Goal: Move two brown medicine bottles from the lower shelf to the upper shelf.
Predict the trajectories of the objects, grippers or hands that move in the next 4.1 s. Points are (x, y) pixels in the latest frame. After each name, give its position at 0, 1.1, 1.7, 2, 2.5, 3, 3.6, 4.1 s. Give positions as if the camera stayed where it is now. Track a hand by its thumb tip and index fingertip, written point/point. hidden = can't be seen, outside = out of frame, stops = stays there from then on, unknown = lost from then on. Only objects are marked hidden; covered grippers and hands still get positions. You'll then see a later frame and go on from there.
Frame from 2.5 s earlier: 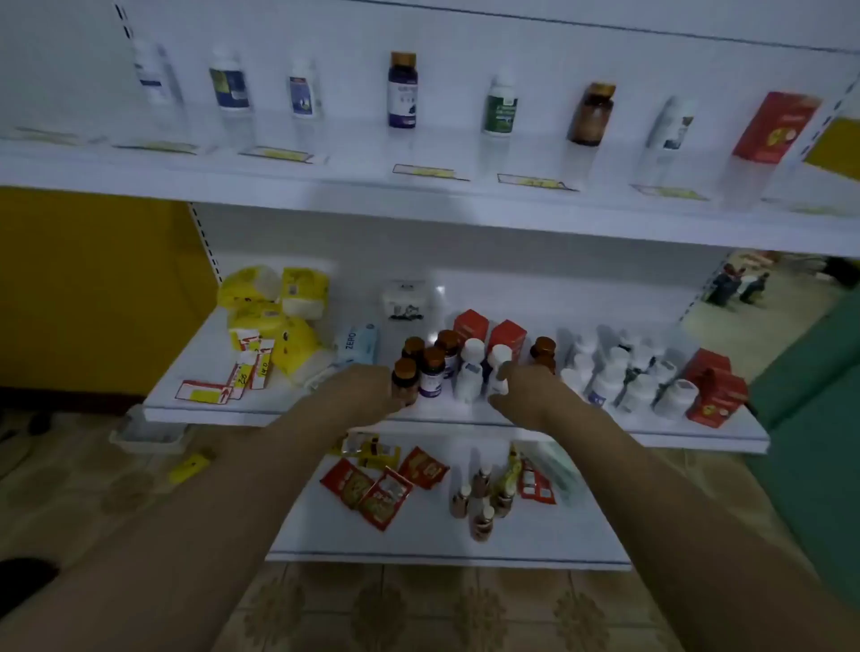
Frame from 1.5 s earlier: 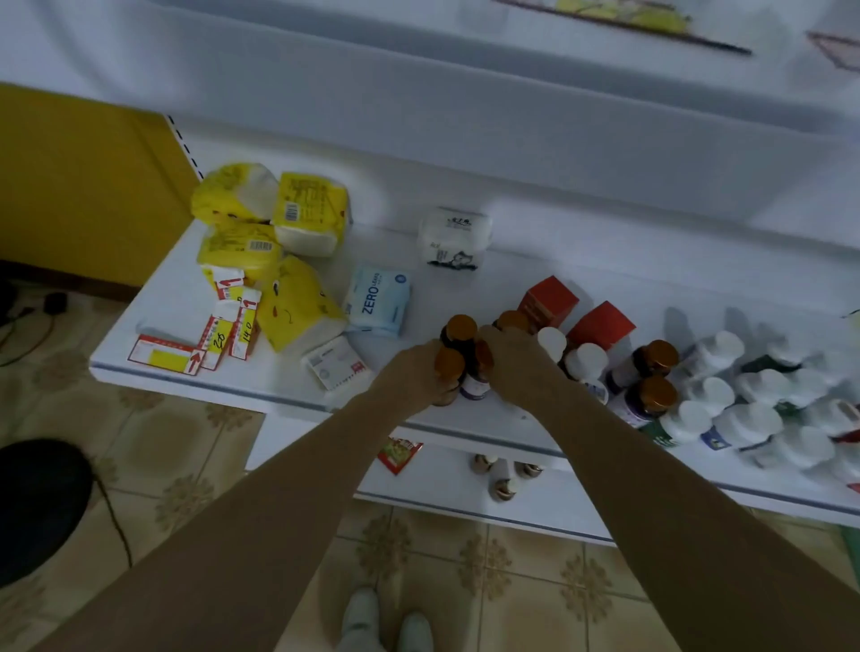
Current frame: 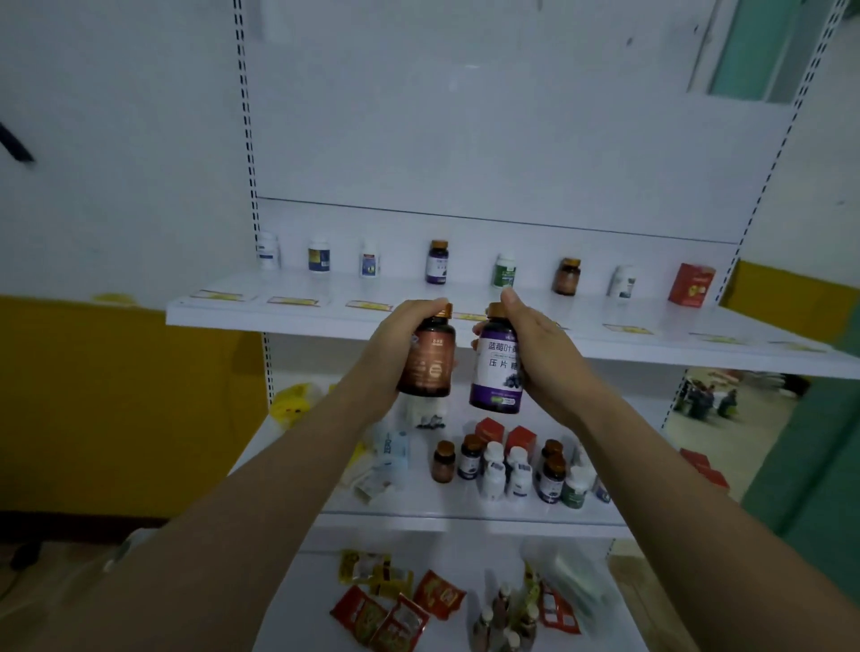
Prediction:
brown bottle with copper label: (429, 352) (421, 276) (423, 254) (418, 249) (420, 252) (423, 258) (470, 257) (572, 273)
dark bottle with purple and white label: (499, 360) (474, 278) (462, 270) (456, 266) stops
left hand: (447, 303)/(449, 316) (431, 243)/(435, 253) (433, 229)/(434, 236) (429, 224)/(430, 232) (430, 227)/(432, 234) (435, 234)/(435, 240) (489, 235)/(485, 242) (587, 251)/(589, 255)
right hand: (503, 289)/(480, 308) (462, 244)/(465, 253) (453, 255)/(460, 251) (448, 253)/(457, 249) (448, 251)/(465, 238) (448, 253)/(464, 241) (503, 270)/(505, 253) (570, 271)/(570, 263)

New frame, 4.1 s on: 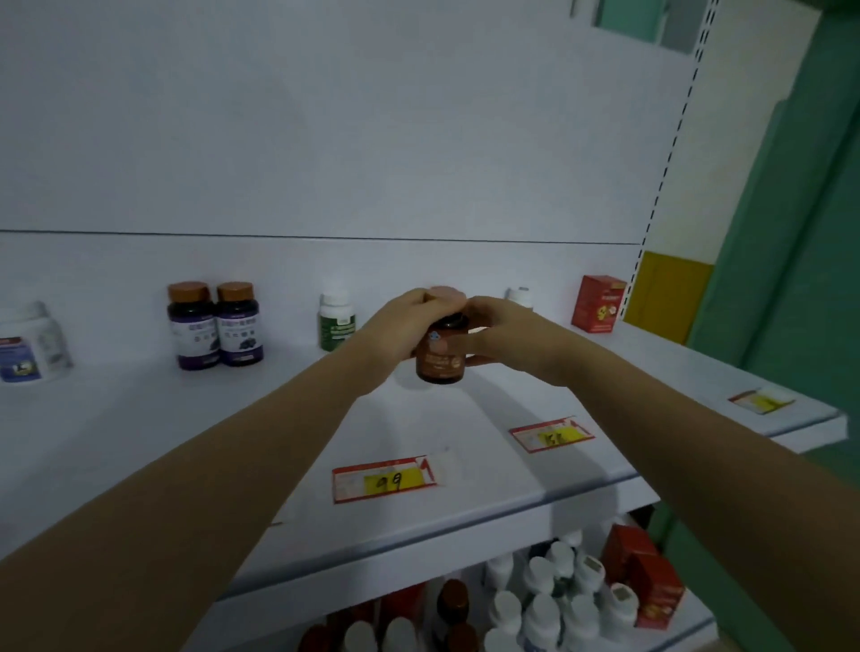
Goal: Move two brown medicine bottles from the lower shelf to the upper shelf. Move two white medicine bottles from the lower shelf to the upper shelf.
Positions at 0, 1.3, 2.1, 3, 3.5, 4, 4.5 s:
brown bottle with copper label: (442, 341) (469, 315) stops
left hand: (463, 298)/(468, 300) (442, 352)/(410, 334) (473, 370)/(439, 348) outside outside outside outside
right hand: (438, 341)/(435, 320) (468, 319)/(480, 302) (517, 350)/(519, 333) outside outside outside outside

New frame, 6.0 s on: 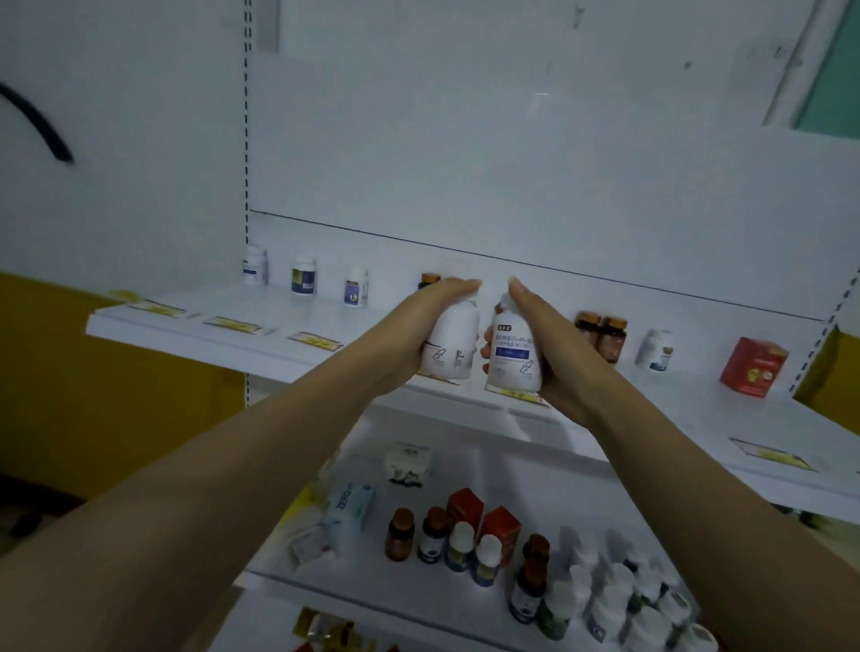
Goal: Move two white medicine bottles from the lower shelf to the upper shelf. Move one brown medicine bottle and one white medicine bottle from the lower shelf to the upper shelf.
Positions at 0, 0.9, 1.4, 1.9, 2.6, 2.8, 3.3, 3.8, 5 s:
white bottle with barcode on cap: (451, 337) (159, 261) (193, 255) (234, 263) (249, 268) stops
white bottle with barcode on cap: (513, 345) (199, 261) (239, 264) (258, 271) (275, 269) (274, 269) (271, 259) (275, 268) (275, 268)
left hand: (487, 283)/(491, 300) (176, 262)/(175, 244) (205, 263)/(206, 244) (242, 274)/(241, 258) (253, 281)/(255, 273) (252, 281)/(252, 276) (256, 287)/(253, 268) (207, 286)/(207, 274) (384, 594)/(379, 576)
right hand: (511, 285)/(491, 302) (169, 255)/(192, 242) (221, 259)/(236, 249) (246, 266)/(268, 258) (274, 263)/(284, 250) (276, 265)/(283, 251) (269, 265)/(279, 243) (263, 271)/(272, 273) outside/(523, 643)

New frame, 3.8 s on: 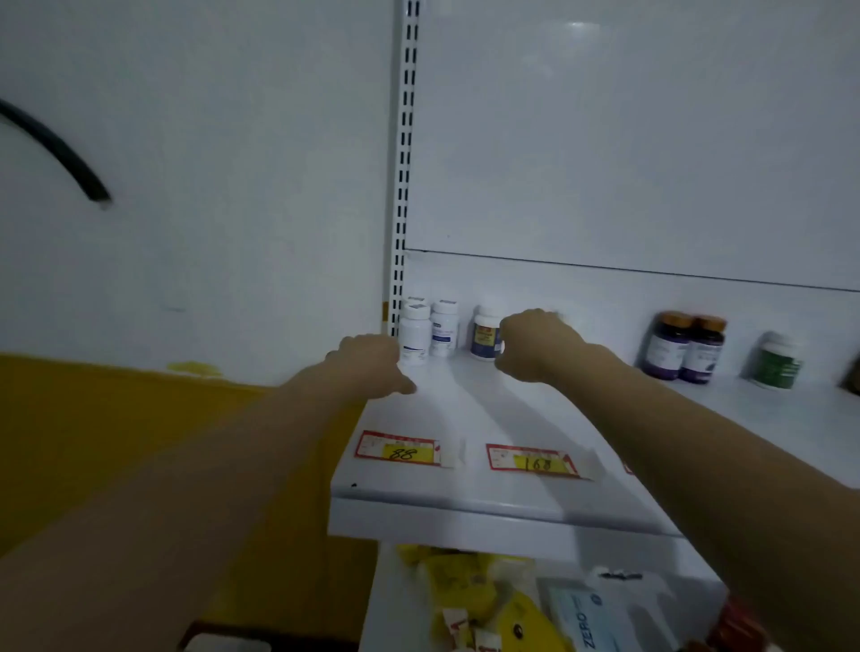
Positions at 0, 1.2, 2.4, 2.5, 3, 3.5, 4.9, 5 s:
brown bottle with copper label: hidden hidden outside outside outside outside (786, 465) (716, 447)
white bottle with navy and yellow label: outside outside outside outside outside outside outside (821, 419)
left hand: (419, 386)/(392, 361) outside outside outside outside outside outside/(842, 419) (800, 395)/(759, 401)
right hand: (503, 352)/(513, 353) outside outside/(774, 650) outside outside outside outside (802, 351)/(757, 367)

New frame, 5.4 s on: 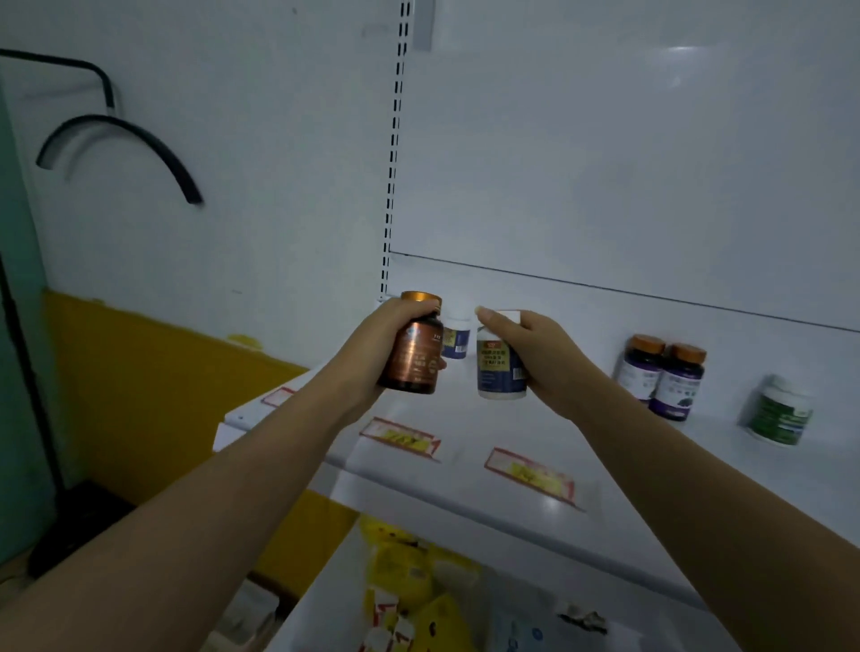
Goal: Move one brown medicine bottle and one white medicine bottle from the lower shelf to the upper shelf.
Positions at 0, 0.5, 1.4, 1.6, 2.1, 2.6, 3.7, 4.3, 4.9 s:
brown bottle with copper label: (414, 343) (372, 320) (387, 322) (393, 323) (420, 344) (609, 418) outside outside outside
white bottle with navy and yellow label: (501, 355) (450, 360) (476, 338) (474, 338) (483, 341) stops
left hand: (439, 303)/(441, 311) (382, 288)/(388, 292) (396, 292)/(402, 297) (402, 293)/(408, 298) (433, 313)/(438, 320) (652, 386)/(651, 394) outside outside outside
right hand: (476, 309)/(475, 330) (443, 334)/(457, 327) (482, 329)/(485, 311) (480, 329)/(485, 310) (507, 377)/(532, 370) (769, 515)/(808, 512) outside outside outside

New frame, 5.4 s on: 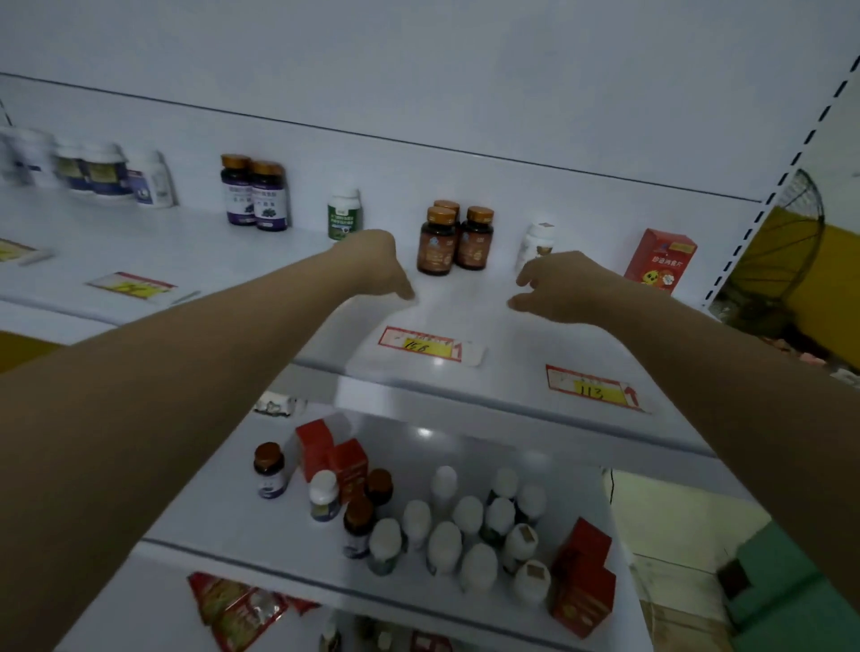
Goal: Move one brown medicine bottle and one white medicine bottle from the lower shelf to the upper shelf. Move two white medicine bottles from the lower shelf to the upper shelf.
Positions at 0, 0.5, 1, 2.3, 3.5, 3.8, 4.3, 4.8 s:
white bottle with blue picture label: (417, 523) (417, 523) (417, 523) (424, 518) outside outside outside outside
white bottle with blue picture label: (443, 548) (443, 548) (443, 548) (452, 539) outside outside outside outside
left hand: (420, 290)/(387, 258) (330, 448)/(319, 398) (346, 626)/(343, 578) (433, 516)/(431, 484) outside unknown
right hand: (505, 296)/(521, 282) (465, 474)/(508, 463) outside/(497, 631) (451, 523)/(466, 499) outside unknown

